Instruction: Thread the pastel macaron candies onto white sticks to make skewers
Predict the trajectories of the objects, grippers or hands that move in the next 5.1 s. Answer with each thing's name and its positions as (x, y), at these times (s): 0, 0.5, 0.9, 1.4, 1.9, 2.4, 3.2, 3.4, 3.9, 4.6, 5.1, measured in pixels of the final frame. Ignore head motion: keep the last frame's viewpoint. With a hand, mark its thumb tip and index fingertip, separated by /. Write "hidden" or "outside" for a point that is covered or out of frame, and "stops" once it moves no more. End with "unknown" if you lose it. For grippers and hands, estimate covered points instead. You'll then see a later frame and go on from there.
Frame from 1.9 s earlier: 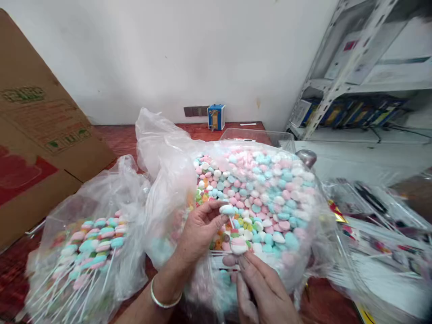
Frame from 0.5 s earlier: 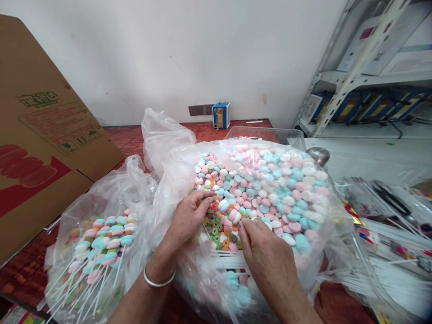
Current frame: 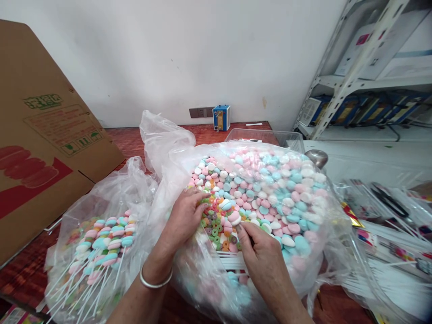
macaron candy skewer on white stick: (234, 217) (234, 222) (236, 222) (234, 228) (237, 224) (276, 204) (277, 201) (275, 203) (265, 232) (254, 237) (248, 230)
blue and white macaron candy: (227, 205) (225, 211) (227, 209) (229, 215) (251, 203) (269, 193) (275, 188) (273, 191) (260, 215) (249, 223) (244, 218)
pink and white macaron candy: hidden hidden hidden hidden hidden hidden (254, 210) (255, 216) (238, 202) stops
left hand: (208, 203)/(214, 195) (209, 198)/(214, 200) (222, 200)/(220, 200) (223, 200)/(235, 207) unknown
right hand: (238, 225)/(236, 240) (241, 231)/(237, 242) (242, 234)/(237, 244) (241, 247)/(233, 253) (242, 232)/(238, 244) (276, 214)/(274, 225) (261, 213)/(251, 211) (259, 214)/(251, 211) (261, 239)/(250, 247) (255, 247)/(244, 260) (241, 240)/(236, 257)

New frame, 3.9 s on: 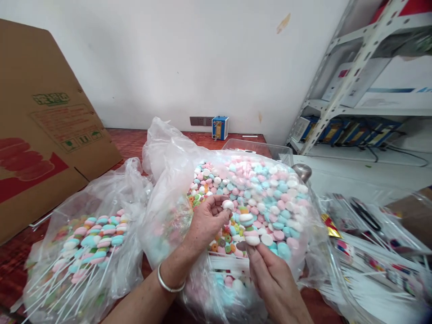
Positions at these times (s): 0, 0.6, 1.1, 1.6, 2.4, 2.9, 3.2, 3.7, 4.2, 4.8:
macaron candy skewer on white stick: (250, 234) (239, 238) (234, 232) (228, 233) (223, 241) (139, 236) (93, 233) hidden hidden hidden
macaron candy skewer on white stick: hidden hidden hidden hidden hidden hidden hidden (246, 236) (258, 250) (292, 246)
blue and white macaron candy: (246, 219) (236, 225) (233, 220) (226, 224) (222, 236) hidden hidden hidden hidden hidden
pink and white macaron candy: (227, 206) (229, 206) (230, 205) (223, 208) (217, 216) (141, 219) (95, 221) hidden hidden hidden
left hand: (236, 210)/(230, 202) (233, 212)/(231, 203) (230, 208)/(228, 203) (223, 203)/(225, 204) (221, 209)/(227, 216) unknown
right hand: (246, 240)/(236, 248) (239, 247)/(229, 260) (228, 240)/(222, 257) (227, 250)/(218, 250) (228, 255)/(219, 250) (242, 253)/(238, 256) (244, 257)/(237, 254) (270, 262)/(262, 246) (278, 258)/(259, 251) (291, 258)/(284, 248)

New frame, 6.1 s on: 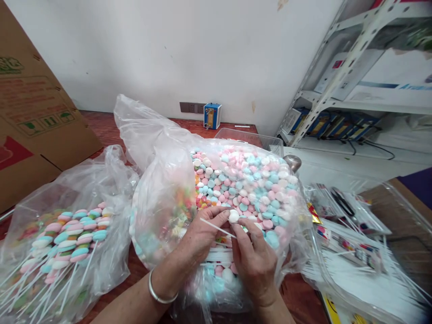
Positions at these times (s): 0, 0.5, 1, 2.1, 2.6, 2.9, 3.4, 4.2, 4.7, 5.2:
macaron candy skewer on white stick: (219, 229) (244, 227) (237, 232) (211, 208) (210, 209) (208, 209) (210, 204) (228, 225) (217, 186) (233, 198)
white macaron candy: (234, 216) (230, 211) (226, 208) (211, 208) (210, 209) (208, 209) (210, 203) (228, 226) (218, 186) (233, 199)
red gummy ring: hidden hidden hidden hidden hidden hidden hidden hidden (210, 180) (232, 192)
left hand: (235, 211)/(235, 219) (233, 213)/(229, 209) (230, 209)/(226, 205) (186, 202)/(192, 198) (192, 195)/(196, 197) (192, 198)/(197, 200) (198, 193)/(199, 193) (229, 219)/(223, 222) (208, 190)/(213, 195) (210, 207)/(216, 207)
right hand: (238, 232)/(233, 222) (248, 235)/(239, 224) (247, 256)/(236, 238) (228, 220)/(222, 221) (225, 219)/(219, 221) (222, 217)/(217, 222) (217, 212)/(214, 224) (229, 233)/(221, 246) (221, 197)/(215, 195) (226, 205)/(218, 205)

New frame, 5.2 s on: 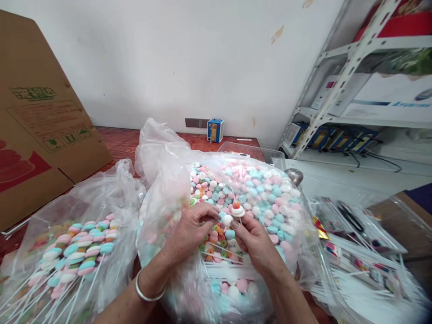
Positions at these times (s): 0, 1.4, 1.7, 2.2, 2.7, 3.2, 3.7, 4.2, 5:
macaron candy skewer on white stick: (238, 212) (232, 242) (230, 240) (226, 236) (223, 232) (226, 234) (226, 244) (242, 223) (210, 209)
white macaron candy: (238, 212) (234, 246) (231, 244) (226, 237) (224, 237) (228, 241) (227, 248) (243, 230) (212, 211)
red gummy ring: (236, 205) (230, 237) (228, 235) (225, 227) (223, 227) (226, 231) (234, 226) (241, 222) (224, 217)
blue and white macaron candy: hidden (219, 210) (222, 213) (222, 214) (220, 216) (220, 219) (221, 226) (239, 213) (205, 202)
left hand: (216, 220)/(221, 220) (220, 214)/(216, 201) (224, 216)/(221, 204) (221, 220)/(225, 209) (208, 207)/(219, 206) (211, 212)/(225, 206) (227, 221)/(231, 230) (209, 212)/(212, 199) (197, 220)/(205, 220)
right hand: (231, 219)/(223, 218) (234, 251)/(228, 271) (233, 248)/(221, 262) (225, 241)/(217, 255) (224, 244)/(216, 255) (232, 257)/(222, 261) (233, 263)/(223, 256) (241, 241)/(238, 254) (214, 223)/(210, 219)

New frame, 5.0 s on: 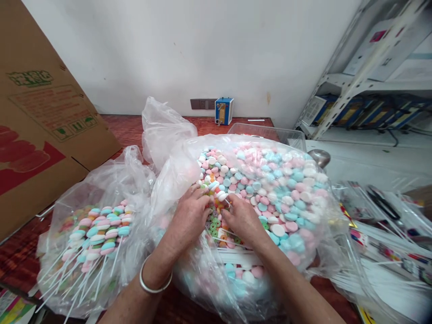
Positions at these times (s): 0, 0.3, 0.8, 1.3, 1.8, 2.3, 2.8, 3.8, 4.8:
macaron candy skewer on white stick: (221, 194) (231, 205) (229, 219) (241, 228) (238, 231) (231, 226) (244, 234) (283, 213) (262, 238)
white macaron candy: (223, 197) (234, 210) (232, 224) (246, 234) (241, 236) (234, 233) (245, 238) (286, 218) (268, 246)
red gummy ring: (237, 204) (230, 202) (227, 215) (239, 226) (235, 228) (229, 223) (249, 218) (281, 210) (261, 237)
blue and white macaron candy: (215, 188) (225, 196) (223, 209) (233, 219) (229, 221) (224, 216) (240, 225) (278, 202) (256, 228)
blue and white macaron candy: hidden hidden hidden hidden hidden hidden hidden (256, 219) (241, 201)
left hand: (208, 206)/(216, 206) (208, 199)/(208, 197) (216, 203)/(218, 198) (215, 210)/(219, 214) (220, 207)/(225, 206) (222, 195)/(230, 205) (243, 206)/(251, 226) (262, 218)/(260, 213) (246, 209)/(243, 197)
right hand: (225, 209)/(221, 205) (233, 215)/(231, 230) (231, 230)/(225, 239) (242, 244)/(240, 256) (242, 246)/(237, 259) (239, 248)/(227, 244) (249, 251)/(234, 247) (276, 226)/(265, 220) (274, 258)/(260, 263)

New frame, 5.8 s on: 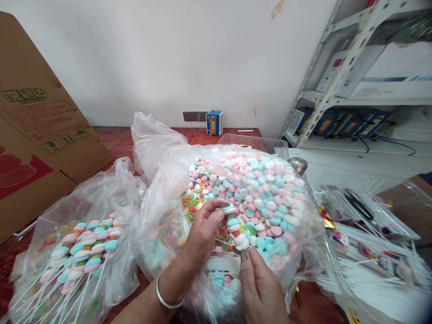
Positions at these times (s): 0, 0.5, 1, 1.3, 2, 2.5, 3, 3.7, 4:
macaron candy skewer on white stick: (238, 234) (219, 238) (84, 221) (94, 229) hidden hidden hidden hidden hidden
white stick: hidden hidden (228, 242) (222, 241) (245, 222) (233, 227) (227, 240) (227, 244) (238, 223)
white macaron candy: (242, 242) (222, 247) hidden hidden hidden hidden hidden hidden hidden
blue and white macaron candy: (234, 225) (217, 233) hidden hidden hidden hidden hidden hidden hidden
blue and white macaron candy: (229, 210) (213, 214) (87, 212) hidden hidden hidden hidden hidden hidden
pink macaron candy: hidden hidden hidden hidden hidden hidden (216, 216) (223, 228) (238, 223)
left hand: (229, 208)/(227, 205) (219, 211)/(222, 218) (112, 217)/(101, 220) (113, 212)/(109, 213) (216, 229)/(214, 233) (214, 231)/(215, 234) (221, 218)/(216, 210) (226, 234)/(227, 227) (219, 232)/(224, 216)
right hand: (242, 255)/(232, 261) (225, 262)/(213, 265) (239, 244)/(234, 245) (238, 246)/(232, 251) (259, 238)/(253, 232) (246, 240)/(241, 242) (236, 266)/(225, 252) (229, 254)/(221, 262) (248, 240)/(241, 239)

